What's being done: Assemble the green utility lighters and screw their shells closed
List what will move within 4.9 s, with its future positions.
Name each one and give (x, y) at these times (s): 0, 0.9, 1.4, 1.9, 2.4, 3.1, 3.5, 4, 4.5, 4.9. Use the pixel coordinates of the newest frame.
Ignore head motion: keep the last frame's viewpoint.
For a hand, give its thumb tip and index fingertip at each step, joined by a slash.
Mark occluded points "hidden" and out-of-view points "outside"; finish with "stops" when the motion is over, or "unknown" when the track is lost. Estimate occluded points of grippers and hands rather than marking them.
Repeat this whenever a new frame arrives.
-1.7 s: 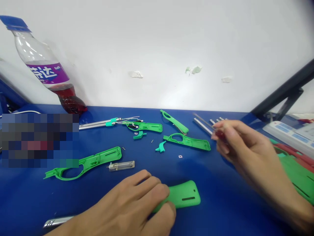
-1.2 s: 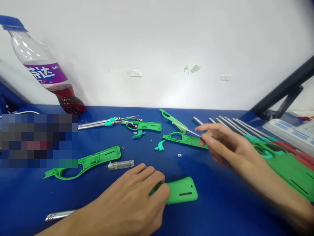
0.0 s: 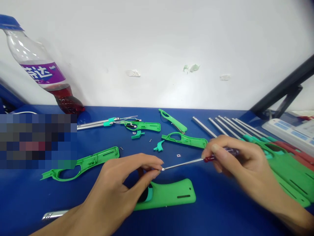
screwdriver with red and purple handle: (206, 159) (203, 162) (207, 167) hidden hidden hidden (209, 176) (210, 174) (210, 171) (208, 175)
green utility lighter: (156, 196) (156, 196) (156, 196) (174, 195) (191, 193) (186, 186) (166, 190) (166, 187) stops
tiny screw: (162, 169) (161, 172) (164, 175) (199, 192) hidden hidden hidden hidden hidden hidden
left hand: (155, 166)/(165, 169) (154, 169)/(165, 170) (155, 172)/(167, 172) (194, 183)/(204, 187) (190, 174)/(198, 188) (202, 189)/(196, 185) (186, 196)/(182, 183) (186, 194)/(183, 180) (190, 192)/(182, 183) (188, 190)/(182, 181)
right hand: (204, 144)/(203, 162) (199, 152)/(202, 166) (202, 169)/(216, 156) unknown

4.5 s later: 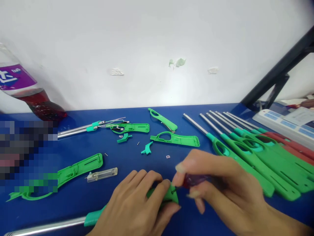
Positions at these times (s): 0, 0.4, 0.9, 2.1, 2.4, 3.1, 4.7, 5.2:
screwdriver with red and purple handle: (188, 182) (186, 186) (186, 184) (186, 183) (189, 187) (189, 186) (190, 188) (191, 192)
left hand: (175, 201)/(170, 189) (173, 199)/(170, 186) (173, 201)/(169, 188) (175, 196)/(170, 187) (174, 198)/(169, 190) (173, 198)/(169, 189) (173, 194)/(169, 184) (172, 195)/(168, 188)
right hand: (192, 191)/(179, 168) (187, 201)/(176, 173) (187, 191)/(183, 163) (196, 181)/(185, 164) (191, 198)/(183, 176) (197, 196)/(186, 175) (195, 196)/(177, 178) (190, 205)/(183, 191)

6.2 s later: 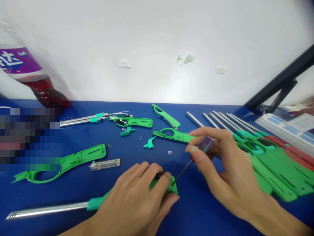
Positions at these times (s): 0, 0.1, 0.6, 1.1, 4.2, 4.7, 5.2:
screwdriver with red and purple handle: (193, 158) (193, 158) (190, 180) (197, 170) (157, 159) stops
green utility lighter: (154, 184) (154, 184) (154, 183) (155, 184) (187, 132) (193, 131) (190, 125)
right hand: (189, 147)/(188, 135) (191, 149)/(189, 136) (191, 186)/(183, 177) (194, 169)/(189, 162) (188, 132)/(197, 144) (200, 130)/(203, 136) (179, 145)/(172, 135)

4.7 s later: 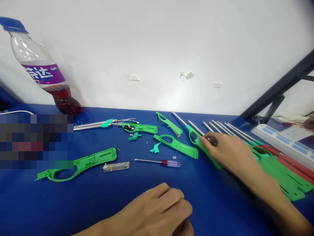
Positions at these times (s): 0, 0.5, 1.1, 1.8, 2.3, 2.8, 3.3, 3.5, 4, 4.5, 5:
green lighter shell half: (140, 128) (140, 128) (140, 128) (140, 128) (141, 130) (142, 128) (141, 129) (142, 129) (142, 129) (146, 116) (139, 116)
right hand: (201, 138)/(204, 144) (182, 150)/(176, 141) (181, 156)/(173, 150) (181, 157)/(173, 153) (181, 157)/(172, 153) (181, 159)/(173, 153) (181, 158)/(173, 154) stops

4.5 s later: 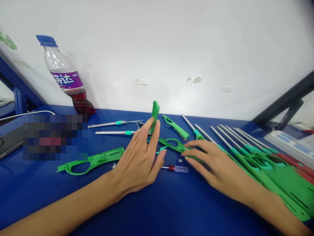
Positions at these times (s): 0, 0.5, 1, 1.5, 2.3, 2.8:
green lighter shell half: (154, 118) (148, 118) (170, 159) (199, 211) (176, 201) (178, 201)
metal lighter barrel with teal collar and wires: (125, 133) (125, 133) (125, 133) (125, 133) (125, 133) (138, 134)
left hand: (163, 149)/(163, 122) (149, 138)/(153, 112) unknown
right hand: (188, 159)/(181, 157) (189, 159)/(182, 157) (187, 170)/(183, 165) (188, 164)/(184, 166) (179, 230)/(183, 196) (203, 182)/(191, 181)

